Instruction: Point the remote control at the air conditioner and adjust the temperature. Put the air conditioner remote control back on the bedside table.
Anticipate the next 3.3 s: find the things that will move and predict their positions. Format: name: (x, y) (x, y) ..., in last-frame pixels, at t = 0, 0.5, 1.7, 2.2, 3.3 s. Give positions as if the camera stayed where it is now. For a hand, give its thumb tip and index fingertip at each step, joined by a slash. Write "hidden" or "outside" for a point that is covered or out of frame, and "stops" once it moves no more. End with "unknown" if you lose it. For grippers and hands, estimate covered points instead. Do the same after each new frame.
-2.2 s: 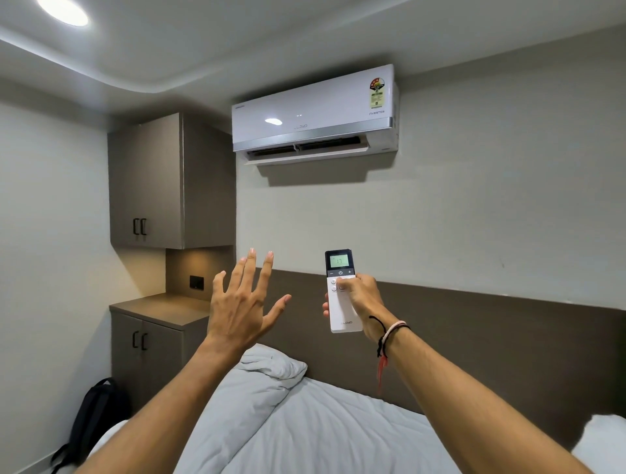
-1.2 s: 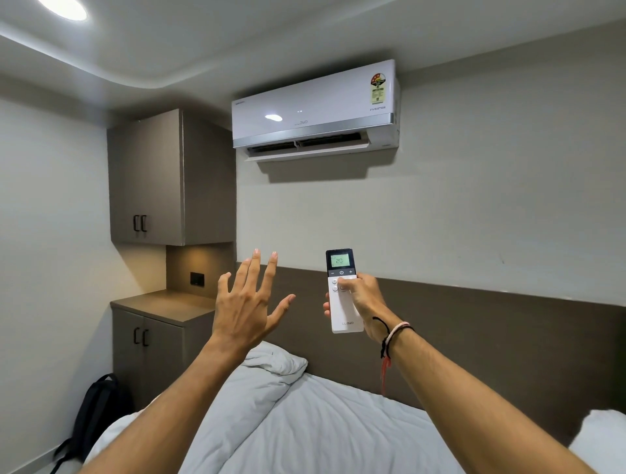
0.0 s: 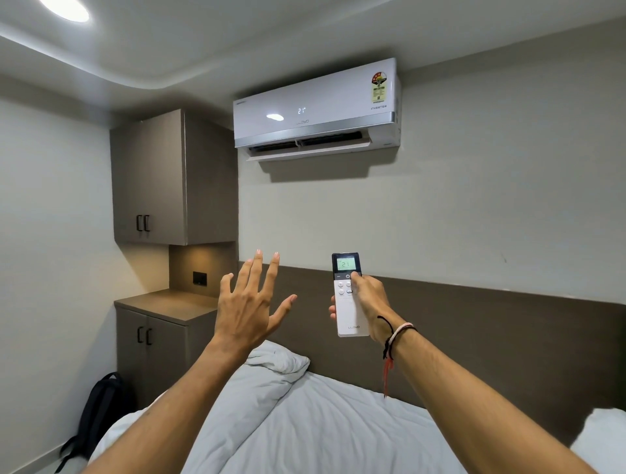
white and black air conditioner remote: (350, 295) (352, 296) (473, 402) outside outside
left hand: (291, 296)/(271, 261) (292, 296)/(272, 262) (418, 385)/(397, 346) outside outside
right hand: (352, 274)/(342, 288) (345, 272)/(344, 289) (454, 394)/(469, 391) outside outside

